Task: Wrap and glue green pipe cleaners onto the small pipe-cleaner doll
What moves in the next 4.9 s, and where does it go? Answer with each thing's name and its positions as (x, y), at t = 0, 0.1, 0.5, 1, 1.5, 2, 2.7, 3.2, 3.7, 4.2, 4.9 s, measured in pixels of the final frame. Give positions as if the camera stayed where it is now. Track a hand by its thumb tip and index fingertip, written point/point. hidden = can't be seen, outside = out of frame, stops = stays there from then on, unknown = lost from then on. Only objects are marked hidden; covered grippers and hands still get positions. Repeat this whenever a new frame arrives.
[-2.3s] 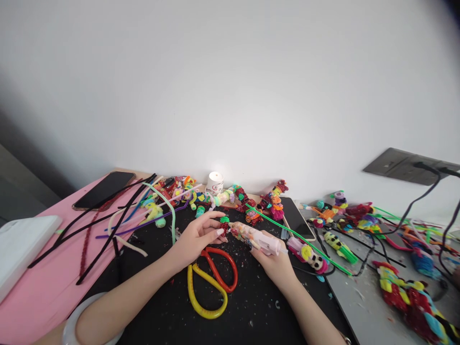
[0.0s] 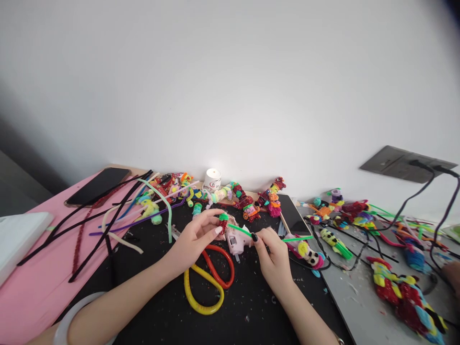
small red and green pipe-cleaner doll: (223, 224) (224, 225) (225, 228) (225, 230) (224, 231) (230, 240) (231, 242) (231, 244) (232, 246) stops
long green pipe cleaner: (285, 241) (284, 241) (285, 240) (285, 240) (285, 243) (286, 249) (285, 253) (285, 254) (285, 254) (283, 254) (282, 257)
left hand: (222, 228)/(225, 214) (222, 229)/(226, 215) (223, 233)/(227, 218) (225, 233)/(228, 222) (223, 230)/(227, 223) (225, 240)/(233, 231) (230, 241)/(232, 233) (232, 240)/(232, 234) (233, 241)/(231, 235) (232, 244)/(231, 238) (229, 243)/(231, 236)
right hand: (256, 236)/(252, 248) (256, 235)/(252, 249) (255, 234)/(253, 247) (255, 235)/(252, 245) (252, 239)/(247, 241) (245, 243)/(241, 250) (245, 244)/(243, 255) (245, 245)/(242, 255) (245, 242)/(243, 255) (243, 244)/(241, 258) (240, 248)/(240, 262)

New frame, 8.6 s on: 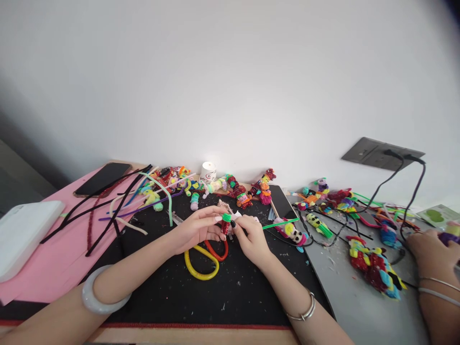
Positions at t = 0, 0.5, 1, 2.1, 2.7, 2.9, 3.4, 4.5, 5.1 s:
small red and green pipe-cleaner doll: (226, 225) (226, 225) (225, 225) (226, 225) (225, 220) (225, 221) (223, 222) (198, 191) (205, 199)
long green pipe cleaner: (266, 227) (266, 227) (267, 226) (266, 228) (268, 228) (269, 228) (268, 228) (119, 160) (102, 208)
left hand: (222, 219)/(228, 214) (225, 223)/(228, 215) (224, 222)/(227, 216) (225, 221)/(228, 217) (225, 221)/(230, 210) (224, 221)/(228, 213) (224, 224)/(226, 216) (196, 193)/(193, 186) (202, 199)/(203, 195)
right hand: (234, 223)/(234, 235) (234, 224)/(233, 235) (234, 225)/(233, 237) (234, 223)/(232, 235) (236, 222)/(233, 230) (234, 223)/(231, 230) (234, 224)/(227, 223) (247, 226)/(240, 216) (242, 220)/(239, 214)

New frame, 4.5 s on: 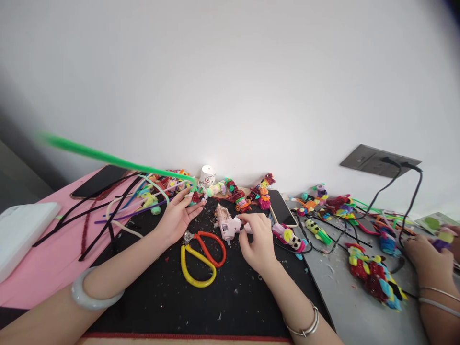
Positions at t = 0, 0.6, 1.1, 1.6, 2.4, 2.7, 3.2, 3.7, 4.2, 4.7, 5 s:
small red and green pipe-cleaner doll: (197, 195) (203, 203) (211, 211) (210, 212) (210, 209) (206, 204) (217, 218) (222, 225) (222, 224) (223, 227) (223, 228)
pale pink hot glue gun: (229, 225) (237, 219) (240, 220) (238, 220) (237, 218) (234, 218) (226, 231) stops
long green pipe cleaner: (119, 162) (99, 211) (142, 270) (146, 274) (105, 219) (111, 255) (239, 276) (274, 273) (282, 267) (304, 276) (321, 276)
left hand: (195, 196)/(192, 189) (201, 203)/(202, 199) (211, 208)/(211, 201) (212, 209)/(213, 202) (208, 207)/(210, 200) (206, 203)/(206, 196) (215, 215)/(218, 208) (221, 223)/(223, 216) (220, 223)/(223, 214) (220, 227)/(225, 219) (217, 227)/(225, 221)
right hand: (246, 231)/(238, 221) (241, 225)/(237, 219) (234, 228)/(232, 220) (234, 227)/(231, 220) (235, 226)/(232, 219) (238, 227)/(234, 217) (222, 239)/(225, 226) (234, 229)/(233, 241) (235, 228)/(234, 239) (234, 229)/(230, 241) (233, 227)/(233, 242)

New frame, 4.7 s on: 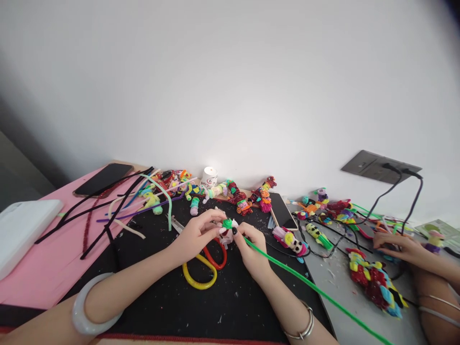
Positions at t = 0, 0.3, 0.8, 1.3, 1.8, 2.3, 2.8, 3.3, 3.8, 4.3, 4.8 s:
small red and green pipe-cleaner doll: (225, 229) (225, 230) (226, 231) (227, 231) (227, 234) (229, 232) (239, 226) (232, 230) (229, 232) stops
long green pipe cleaner: (305, 281) (323, 281) (293, 285) (294, 287) (309, 287) (313, 284) (312, 284) (319, 273) (317, 276) (284, 284) (278, 282)
left hand: (222, 229)/(227, 221) (219, 228)/(227, 223) (223, 230)/(226, 222) (223, 227)/(225, 224) (227, 227)/(222, 227) (227, 228)/(227, 222) (217, 218)/(219, 207) (224, 228)/(228, 216) (227, 230)/(227, 222) (225, 225)/(227, 221) (226, 225)/(226, 222)
right hand: (235, 231)/(232, 243) (235, 229)/(234, 244) (236, 231)/(233, 244) (237, 231)/(234, 244) (236, 232)/(234, 247) (238, 230)/(237, 246) (249, 223)/(247, 238) (242, 226)/(238, 240) (237, 228)/(237, 246) (236, 232)/(231, 242) (235, 233)/(228, 242)

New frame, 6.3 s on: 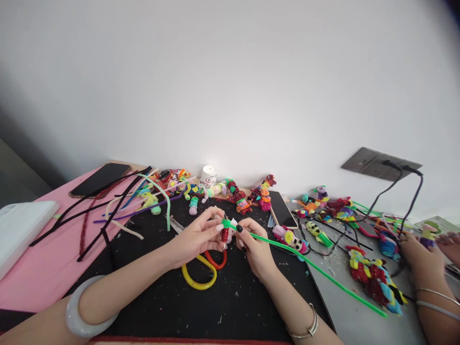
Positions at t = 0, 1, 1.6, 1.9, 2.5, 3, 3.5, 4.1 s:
long green pipe cleaner: (308, 262) (309, 269) (293, 267) (291, 268) (291, 268) (290, 253) (295, 259) (295, 265)
left hand: (224, 225)/(224, 219) (222, 225)/(225, 219) (224, 230)/(229, 221) (224, 231)/(228, 220) (223, 231)/(229, 222) (224, 224)/(224, 216) (224, 228)/(225, 226) (227, 234)/(227, 226)
right hand: (239, 228)/(238, 233) (236, 229)/(238, 236) (234, 231)/(236, 237) (234, 231)/(235, 237) (233, 233)/(231, 229) (234, 232)/(233, 224) stops

